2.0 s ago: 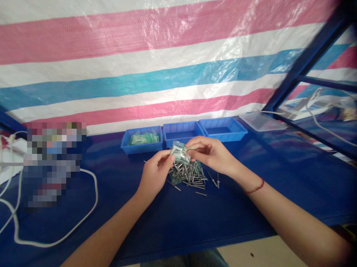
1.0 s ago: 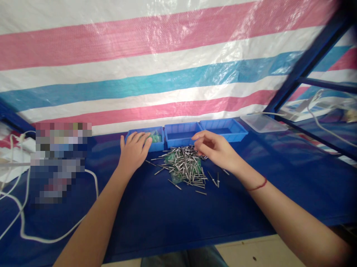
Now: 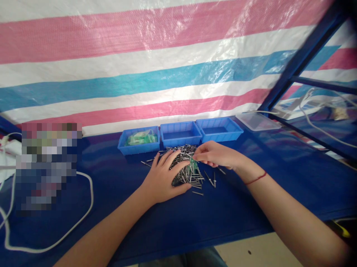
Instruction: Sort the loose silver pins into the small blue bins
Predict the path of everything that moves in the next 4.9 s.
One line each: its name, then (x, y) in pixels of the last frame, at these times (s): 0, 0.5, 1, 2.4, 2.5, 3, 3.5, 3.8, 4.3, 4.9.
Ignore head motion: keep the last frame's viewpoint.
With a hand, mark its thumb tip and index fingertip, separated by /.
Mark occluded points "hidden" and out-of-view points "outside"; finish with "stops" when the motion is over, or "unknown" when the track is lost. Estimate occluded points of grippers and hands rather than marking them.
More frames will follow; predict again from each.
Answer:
small clear bag of green parts: (193, 165) (199, 154) (187, 158) (140, 131) (127, 128) hidden hidden hidden hidden hidden
small clear bag of green parts: hidden hidden hidden (168, 159) (168, 159) (168, 159) (168, 159) (173, 163) (171, 162) (174, 152)
left hand: (190, 187)/(190, 164) (190, 185)/(186, 164) (180, 165)/(180, 158) (135, 137)/(132, 134) (124, 135)/(122, 132) (165, 162)/(164, 149) (164, 162)/(169, 159) (167, 163)/(171, 158) (165, 155)/(167, 154) (165, 153)/(164, 158)
right hand: (193, 159)/(202, 163) (204, 145)/(206, 149) (190, 150)/(193, 152) (190, 145)/(189, 138) (190, 145)/(189, 138) (199, 163)/(200, 166) (175, 179)/(171, 168) (181, 166)/(183, 166) (181, 161)/(176, 153) (182, 150)/(186, 159)

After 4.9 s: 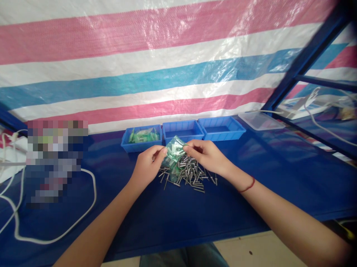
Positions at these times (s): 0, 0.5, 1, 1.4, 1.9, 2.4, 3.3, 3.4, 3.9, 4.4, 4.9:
small clear bag of green parts: (176, 149) (178, 150) (176, 149) (122, 124) (135, 133) hidden hidden hidden hidden hidden hidden
small clear bag of green parts: hidden hidden hidden (169, 160) (169, 160) (169, 160) (174, 154) (173, 151) (172, 148) (175, 147) (177, 150)
left hand: (167, 151)/(166, 155) (166, 148)/(169, 149) (170, 153)/(167, 143) (118, 131)/(111, 125) (134, 138)/(134, 133) (162, 155)/(160, 150) (170, 159)/(170, 159) (166, 154)/(167, 153) (162, 146)/(163, 147) (167, 150)/(166, 152) (168, 150)/(167, 151)
right hand: (184, 148)/(188, 156) (187, 142)/(181, 147) (184, 149)/(184, 144) (189, 143)/(189, 138) (189, 144)/(189, 138) (185, 157)/(182, 162) (184, 159)/(181, 163) (184, 158)/(179, 159) (179, 156)/(181, 161) (183, 149)/(182, 156) (185, 148)/(181, 148)

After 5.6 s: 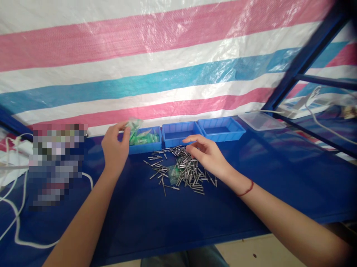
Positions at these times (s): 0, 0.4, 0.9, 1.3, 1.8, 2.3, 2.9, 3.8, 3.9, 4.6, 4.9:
small clear bag of green parts: (174, 175) (174, 175) (174, 175) (175, 174) (172, 167) (169, 160) (169, 156) (167, 159) (168, 159) (142, 120) hidden
left hand: (128, 129)/(128, 124) (149, 133)/(153, 129) (174, 179)/(173, 152) (173, 188)/(166, 155) (172, 184)/(169, 158) (166, 165)/(168, 160) (163, 160)/(164, 160) (160, 159)/(160, 157) (161, 161)/(160, 154) (140, 123)/(139, 115) (150, 129)/(152, 127)
right hand: (188, 148)/(185, 144) (188, 147)/(186, 144) (177, 186)/(175, 174) (173, 180)/(175, 174) (169, 172)/(173, 175) (175, 157)/(170, 156) (178, 153)/(177, 161) (175, 160)/(172, 154) (175, 160)/(173, 155) (183, 151)/(183, 141) (186, 149)/(185, 139)

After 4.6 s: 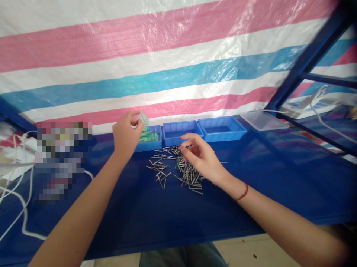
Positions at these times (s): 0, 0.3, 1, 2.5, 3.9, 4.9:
small clear bag of green parts: (178, 166) (178, 166) (178, 166) (172, 155) (177, 150) (144, 134)
left hand: (140, 122)/(140, 114) (150, 127)/(152, 126) (165, 154)/(164, 141) (163, 152)/(169, 146) (172, 155)/(172, 150) (138, 137)/(139, 128)
right hand: (182, 150)/(182, 140) (185, 148)/(185, 138) (207, 143)/(205, 140) (184, 158)/(179, 152) (184, 153)/(187, 148) (184, 151)/(184, 145)

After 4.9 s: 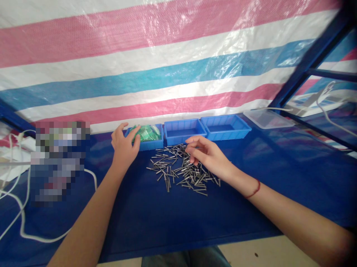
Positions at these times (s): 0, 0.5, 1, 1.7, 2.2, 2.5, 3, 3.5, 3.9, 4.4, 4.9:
left hand: (139, 135)/(139, 127) (156, 144)/(153, 128) (180, 186)/(169, 153) (182, 171)/(177, 156) (201, 203)/(194, 165) (189, 174)/(182, 150) (150, 145)/(150, 142) (165, 154)/(165, 139) (173, 164)/(175, 151) (181, 190)/(180, 156) (193, 188)/(190, 158)
right hand: (187, 150)/(187, 143) (193, 145)/(192, 143) (198, 182)/(194, 148) (185, 165)/(178, 159) (183, 140)/(180, 136) (184, 141)/(181, 140) (183, 142)/(180, 140) (211, 126)/(213, 135) (212, 129)/(213, 137) (214, 150)/(217, 149) (217, 167)/(211, 164)

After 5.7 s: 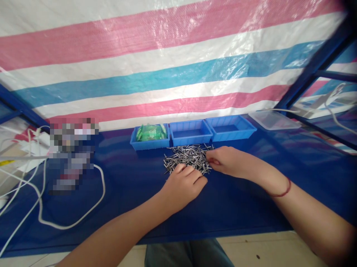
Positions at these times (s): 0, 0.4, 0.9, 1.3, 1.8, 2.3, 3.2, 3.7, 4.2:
silver pin: hidden hidden hidden (192, 162) (187, 155) (189, 156) (187, 132) stops
left hand: (203, 183)/(203, 182) (194, 169)/(196, 168) (185, 165)/(189, 165) (186, 165)/(187, 156) (185, 162)/(187, 159) (188, 164)/(190, 163) (186, 164)/(189, 165) (181, 160)/(182, 154) (182, 159)/(184, 158)
right hand: (213, 162)/(214, 166) (215, 162)/(213, 165) (207, 181)/(210, 183) (197, 168)/(197, 171) (190, 164)/(188, 163) (193, 162)/(197, 165) (189, 150)/(193, 161) (186, 162)/(186, 167) (187, 159)/(190, 160)

